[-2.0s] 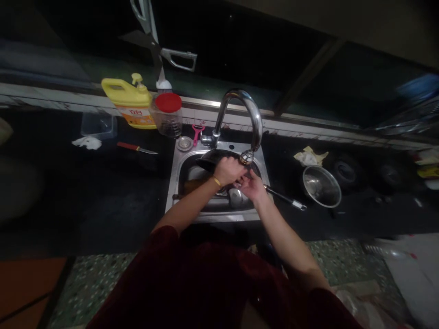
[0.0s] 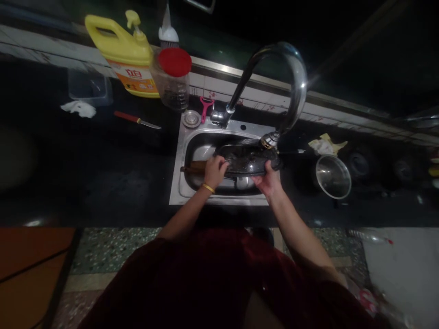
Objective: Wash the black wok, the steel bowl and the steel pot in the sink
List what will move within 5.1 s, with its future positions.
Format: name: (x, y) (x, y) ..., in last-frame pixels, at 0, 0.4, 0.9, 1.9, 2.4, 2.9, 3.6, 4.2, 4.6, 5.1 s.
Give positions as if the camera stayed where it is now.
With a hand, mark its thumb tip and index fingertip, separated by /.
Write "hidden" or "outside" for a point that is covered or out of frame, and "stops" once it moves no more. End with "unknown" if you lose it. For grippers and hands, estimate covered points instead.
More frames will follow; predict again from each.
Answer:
left hand: (230, 163)/(228, 163) (235, 155)/(234, 156) (243, 157)/(240, 156) (228, 172)/(233, 156) (237, 173)/(239, 150) (251, 168)/(245, 167) (253, 174)/(252, 169) (255, 171)/(247, 172) (247, 169)/(239, 171) (244, 175)/(237, 177)

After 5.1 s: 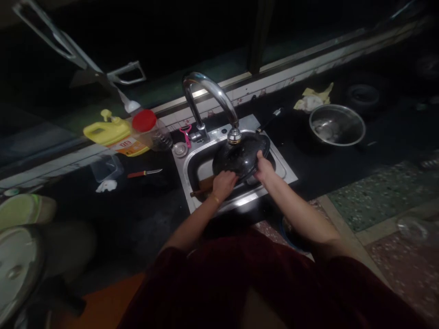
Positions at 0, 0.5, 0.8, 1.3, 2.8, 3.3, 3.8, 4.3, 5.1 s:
black wok with long handle: (241, 156) (241, 158) (242, 159) (241, 158) (250, 151) (246, 154) (250, 150) (244, 157) (232, 161)
left hand: (240, 173)/(236, 177) (240, 156)/(237, 157) (239, 158)/(237, 160) (231, 154)/(229, 157) (251, 154)/(245, 157) (247, 147)/(241, 150) (250, 150)/(244, 153) (222, 164)/(220, 160) (221, 172)/(218, 161)

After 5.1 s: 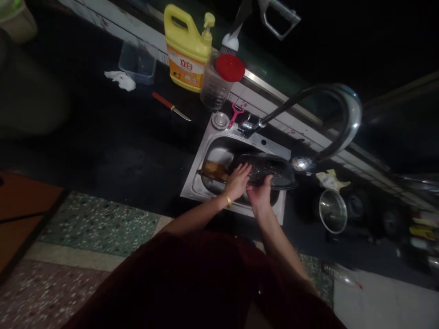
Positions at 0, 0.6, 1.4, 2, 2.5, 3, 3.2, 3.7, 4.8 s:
black wok with long handle: (263, 173) (264, 168) stops
left hand: (245, 173)/(249, 163) (244, 162)/(246, 163) (250, 161)/(250, 162) (247, 159)/(246, 162) (245, 158)/(243, 162) (250, 159)/(247, 162) (240, 158)/(239, 161) (233, 165)/(231, 169) (244, 174)/(243, 175)
right hand: (269, 173)/(259, 167) (273, 170)/(264, 166) (271, 169)/(264, 164) (271, 167)/(264, 163) (271, 168)/(265, 163) (271, 168)/(265, 164) (269, 167)/(264, 164) (274, 166)/(265, 161) (285, 168)/(271, 161)

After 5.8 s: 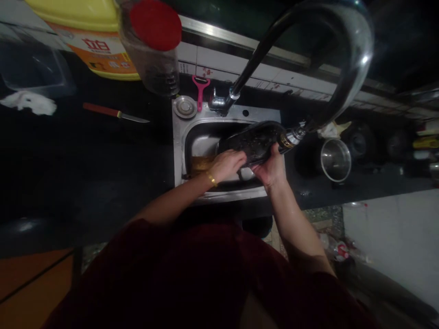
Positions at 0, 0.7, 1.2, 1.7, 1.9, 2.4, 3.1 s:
black wok with long handle: (254, 145) (253, 146) (247, 143) (249, 143) (247, 141) (243, 137) (247, 131)
left hand: (246, 159)/(245, 164) (236, 162)/(236, 165) (262, 154)/(266, 153) (212, 160)/(217, 158) (228, 158)/(234, 153) (217, 157)/(213, 143) (212, 149)/(211, 144)
right hand: (274, 142)/(260, 140) (273, 141)/(259, 137) (272, 139)/(258, 138) (272, 137)/(257, 130) (271, 134)/(256, 126) (266, 127)/(250, 123) (253, 117)/(238, 124)

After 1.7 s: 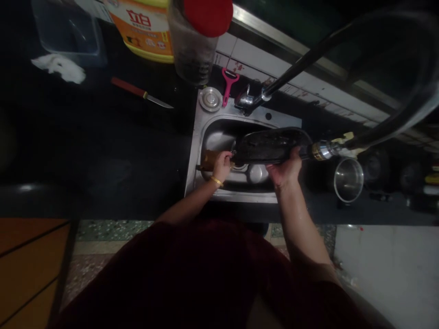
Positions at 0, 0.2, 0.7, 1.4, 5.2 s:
black wok with long handle: (270, 147) (270, 145) (265, 140) (269, 134) (269, 163)
left hand: (227, 157)/(232, 156) (248, 159)/(255, 155) (232, 155)/(230, 141) (228, 146)/(227, 141) (279, 141)/(268, 140)
right hand: (296, 144)/(282, 135) (296, 142)/(281, 131) (292, 133)/(276, 126) (281, 121)/(262, 125) unknown

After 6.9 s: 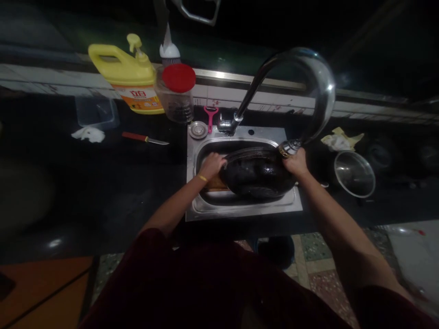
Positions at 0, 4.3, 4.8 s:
left hand: (232, 158)/(227, 163) (219, 165)/(222, 160) (221, 163)/(220, 157)
right hand: (277, 149)/(278, 155) (278, 143)/(281, 150) (276, 139)/(284, 147)

